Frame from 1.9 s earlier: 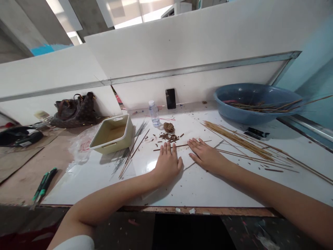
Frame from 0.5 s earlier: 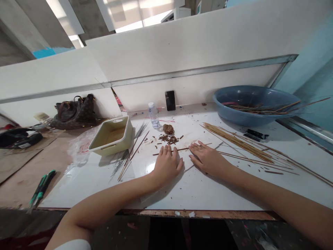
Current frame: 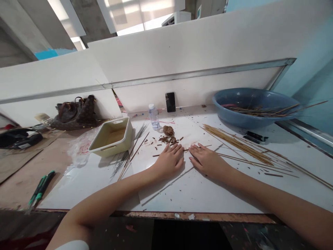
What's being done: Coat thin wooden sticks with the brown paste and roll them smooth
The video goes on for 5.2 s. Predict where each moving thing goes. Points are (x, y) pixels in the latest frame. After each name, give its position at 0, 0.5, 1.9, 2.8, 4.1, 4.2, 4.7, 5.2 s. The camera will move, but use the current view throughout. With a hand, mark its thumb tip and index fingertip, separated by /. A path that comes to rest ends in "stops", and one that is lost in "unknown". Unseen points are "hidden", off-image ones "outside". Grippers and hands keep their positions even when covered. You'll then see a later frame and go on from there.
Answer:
left hand: (183, 159)/(184, 149) (178, 154)/(175, 144) (183, 164)/(176, 151) (184, 168)/(175, 154) (180, 164)/(172, 152) stops
right hand: (190, 158)/(186, 149) (191, 158)/(185, 149) (185, 163)/(183, 149) (188, 161)/(185, 153) stops

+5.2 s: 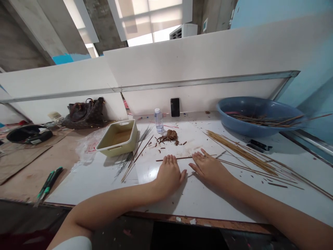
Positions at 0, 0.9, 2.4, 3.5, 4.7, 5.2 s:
right hand: (190, 164)/(189, 156) (188, 166)/(191, 152) (188, 165)/(190, 153) (189, 166)/(192, 157) (185, 170)/(182, 155) (184, 169)/(183, 154)

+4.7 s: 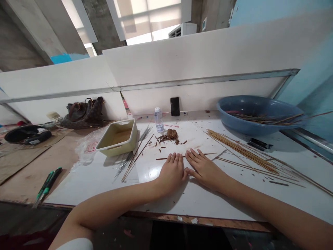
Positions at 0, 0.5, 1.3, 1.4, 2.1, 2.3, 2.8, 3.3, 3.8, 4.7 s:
right hand: (186, 170)/(182, 154) (185, 168)/(183, 153) (187, 164)/(185, 153) (187, 164)/(185, 151) (189, 162)/(185, 154) (189, 161)/(186, 152) (189, 163)/(184, 151) (187, 165)/(183, 150) (186, 166)/(184, 152) (186, 168)/(185, 153)

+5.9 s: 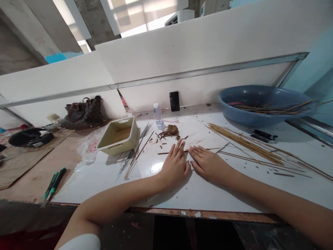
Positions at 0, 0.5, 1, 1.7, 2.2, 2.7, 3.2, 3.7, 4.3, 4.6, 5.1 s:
left hand: (188, 162)/(188, 149) (185, 160)/(184, 147) (186, 160)/(181, 147) stops
right hand: (191, 161)/(186, 150) (191, 159)/(186, 148) (190, 160)/(188, 147) (190, 159)/(189, 147) (192, 157)/(190, 146) (192, 158)/(190, 146) (191, 158)/(189, 146) (192, 157)/(190, 147) (191, 156)/(191, 144) stops

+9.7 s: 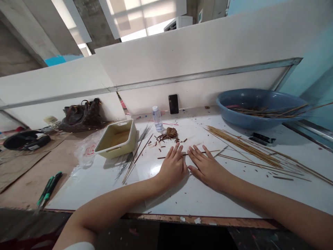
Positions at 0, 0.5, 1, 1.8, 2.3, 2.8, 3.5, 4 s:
left hand: (184, 163)/(186, 155) (184, 163)/(186, 155) (185, 163)/(186, 154) (185, 163)/(185, 153) (185, 162)/(185, 152) stops
right hand: (189, 167)/(185, 151) (189, 164)/(186, 152) (189, 163)/(186, 152) (189, 161)/(187, 152) stops

